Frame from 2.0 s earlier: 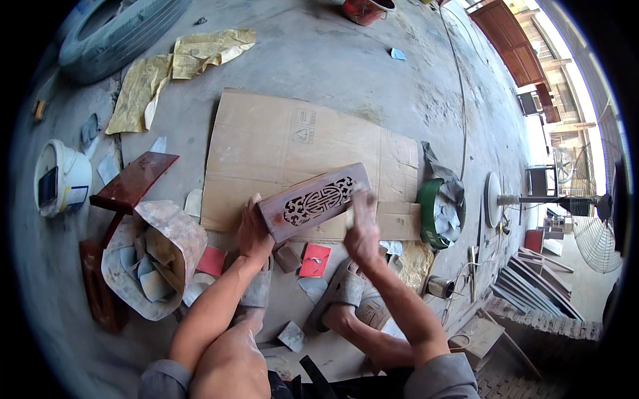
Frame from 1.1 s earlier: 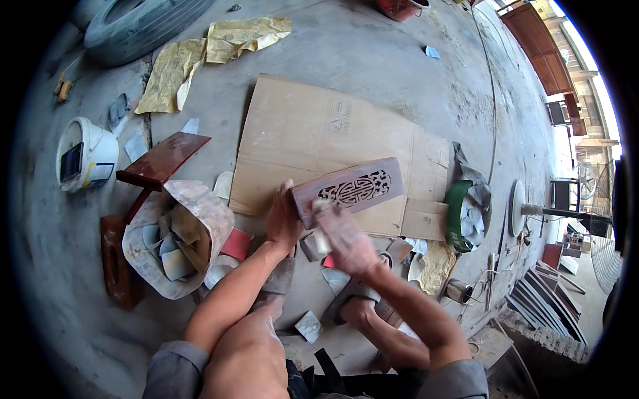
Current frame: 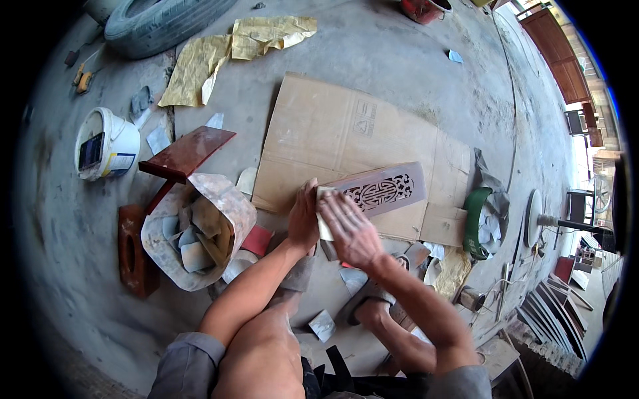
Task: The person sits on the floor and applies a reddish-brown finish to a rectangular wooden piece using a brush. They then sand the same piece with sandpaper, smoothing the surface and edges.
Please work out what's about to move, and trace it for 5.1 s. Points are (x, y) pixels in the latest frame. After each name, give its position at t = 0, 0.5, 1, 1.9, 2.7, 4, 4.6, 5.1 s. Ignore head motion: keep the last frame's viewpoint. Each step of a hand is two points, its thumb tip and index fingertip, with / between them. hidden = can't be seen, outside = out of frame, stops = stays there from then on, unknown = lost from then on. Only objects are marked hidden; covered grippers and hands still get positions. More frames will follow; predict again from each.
carved wooden box: (372, 193) (372, 194) (363, 190) (367, 194) (356, 196) (370, 193) stops
pale folded sandpaper: (326, 211) (370, 195) (302, 210) (353, 197) (400, 171) (321, 227) (372, 218) (326, 235)
left hand: (325, 205)/(314, 180) (325, 205)/(312, 179) (316, 204)/(302, 180) (325, 203)/(309, 178) (322, 203)/(309, 179) (329, 205)/(316, 178) (326, 204)/(312, 177) (325, 204)/(310, 177)
right hand: (337, 232)/(325, 201) (370, 217)/(370, 183) (315, 228)/(304, 195) (364, 207)/(364, 175) (395, 185)/(407, 160) (339, 244)/(324, 219) (375, 237)/(367, 208) (338, 255)/(328, 227)

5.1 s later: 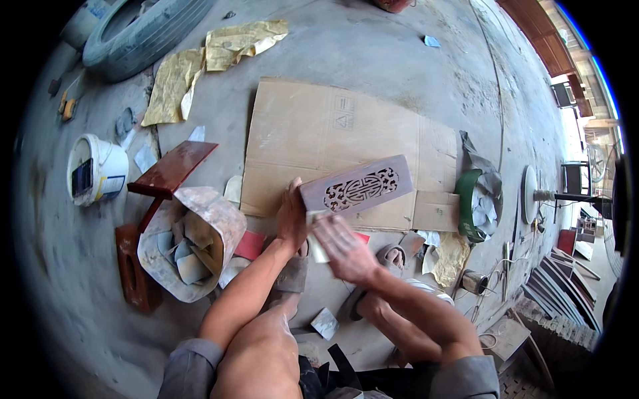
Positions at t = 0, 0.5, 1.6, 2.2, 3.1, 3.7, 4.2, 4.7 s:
pale folded sandpaper: (318, 234) (391, 189) (401, 183) (334, 194) (318, 219) (334, 199) (376, 179) (402, 168)
right hand: (332, 252)/(317, 226) (385, 209)/(393, 181) (392, 195)/(405, 177) (341, 211)/(332, 178) (331, 238)/(314, 216) (346, 209)/(331, 180) (378, 195)/(377, 162) (393, 184)/(404, 155)

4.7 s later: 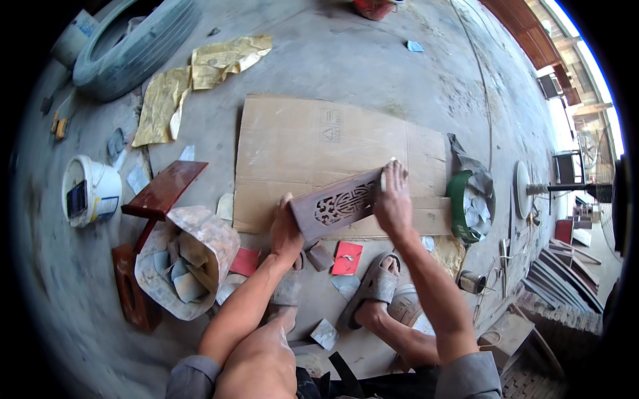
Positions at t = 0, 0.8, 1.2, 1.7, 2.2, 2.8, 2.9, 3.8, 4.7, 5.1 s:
pale folded sandpaper: (387, 176) (356, 196) (391, 186) (416, 197) (412, 246) (355, 256) (353, 255) (352, 231) (319, 211) (301, 189)
left hand: (305, 217)/(287, 194) (299, 215)/(289, 195) (302, 212)/(292, 192) (299, 207)/(290, 182) (289, 204)/(281, 185) (351, 246)/(360, 250) (348, 245)/(360, 249) (346, 245)/(361, 221) (324, 229)/(327, 200) (316, 203)/(313, 175)
right hand: (380, 192)/(389, 163) (351, 210)/(356, 177) (381, 191)/(391, 169) (411, 198)/(410, 204) (424, 245)/(407, 244) (370, 255)/(357, 264) (371, 255)/(359, 264) (384, 209)/(383, 199) (385, 207)/(382, 203) (388, 208)/(385, 204)

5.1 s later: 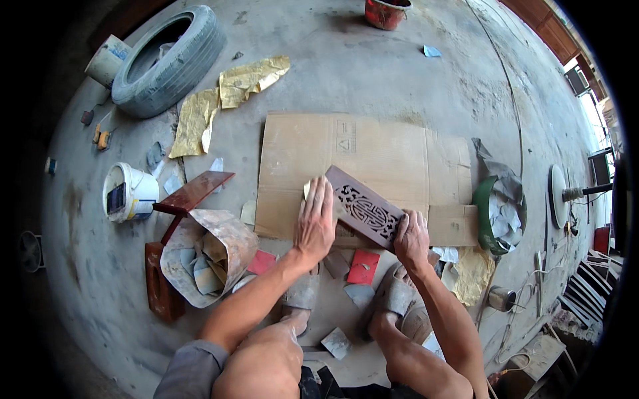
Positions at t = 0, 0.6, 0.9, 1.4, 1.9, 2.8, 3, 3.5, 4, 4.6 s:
carved wooden box: (358, 207) (360, 207) (360, 208) (360, 208) (356, 204) (365, 211) (364, 209) (362, 207) (368, 209) (371, 220)
pale folded sandpaper: (316, 197) (325, 196) (325, 194) (331, 194) (378, 227) (329, 184) (319, 174) (370, 211) (301, 173) (308, 222)
left hand: (330, 209)/(327, 182) (337, 215)/(337, 186) (341, 216)/(340, 186) (338, 207)/(340, 177) (365, 237)/(380, 213) (349, 201)/(346, 173) (343, 189)/(335, 160) (373, 228)/(384, 204) (326, 175)/(318, 162) (350, 261)/(318, 213)
right hand: (406, 217)/(404, 213) (404, 217)/(404, 212) (404, 217)/(403, 214) (403, 217)/(403, 214) (402, 216)/(403, 207) (408, 218)/(409, 206) (409, 219)/(410, 209) (410, 217)/(411, 207) (407, 243)/(420, 228) (386, 154)/(404, 140)

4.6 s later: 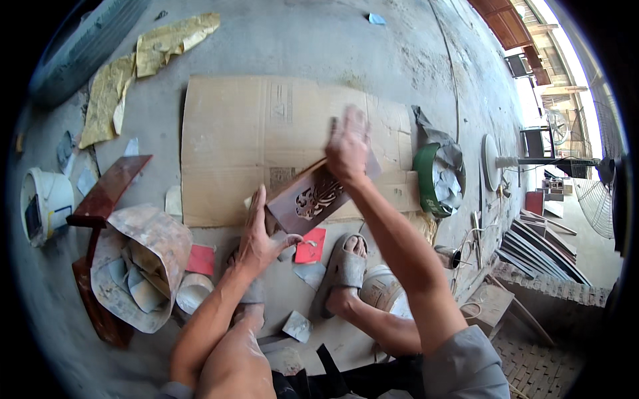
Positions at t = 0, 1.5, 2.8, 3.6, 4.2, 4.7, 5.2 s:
carved wooden box: (319, 195) (331, 187) stops
pale folded sandpaper: (251, 204) (266, 193) (224, 241) (220, 236) stops
blue-grey sandpaper piece: (310, 274) (310, 274) (310, 274) (313, 255) (284, 195) (321, 211) (407, 172)
left hand: (300, 242)/(256, 190) (309, 226)/(284, 188) (228, 241)/(204, 227) (303, 260)/(293, 264) (241, 161)/(266, 154) (307, 214)/(304, 214) (312, 235)/(290, 180)
right hand: (331, 120)/(349, 106) (372, 120)/(386, 104) (331, 280)/(327, 267) (335, 260)/(322, 261) (283, 205)/(286, 174) (345, 205)/(321, 208) (406, 173)/(397, 159)

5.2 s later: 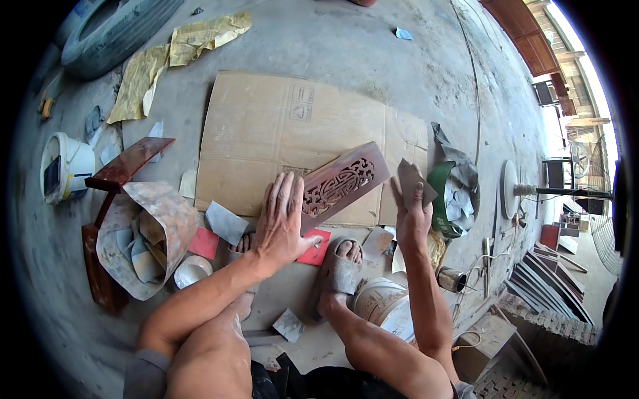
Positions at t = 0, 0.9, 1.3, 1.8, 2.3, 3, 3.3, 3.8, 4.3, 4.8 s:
carved wooden box: (336, 187) (326, 188) (324, 185) (319, 188) (331, 186) (332, 187) (332, 187) (341, 189) stops
blue-grey sandpaper piece: (414, 184) (355, 170) (331, 186) (361, 160) (381, 196) (372, 200) (365, 211) (375, 189) (377, 181) (374, 170)
left hand: (313, 234)/(297, 177) (301, 231)/(306, 180) (296, 230)/(304, 180) (297, 228)/(305, 180) (299, 229)/(303, 179) (303, 220)/(279, 183) (301, 218)/(281, 183) (295, 214)/(284, 184) (292, 209)/(286, 183) (301, 217)/(284, 185)
right hand: (413, 183)/(406, 169) (355, 183)/(360, 152) (342, 189)/(347, 158) (358, 173)/(372, 145) (378, 193)/(388, 170) (372, 205)/(372, 179) (371, 207)/(372, 180) (375, 189)/(380, 167) (374, 181)/(381, 159) (368, 166)/(374, 144)

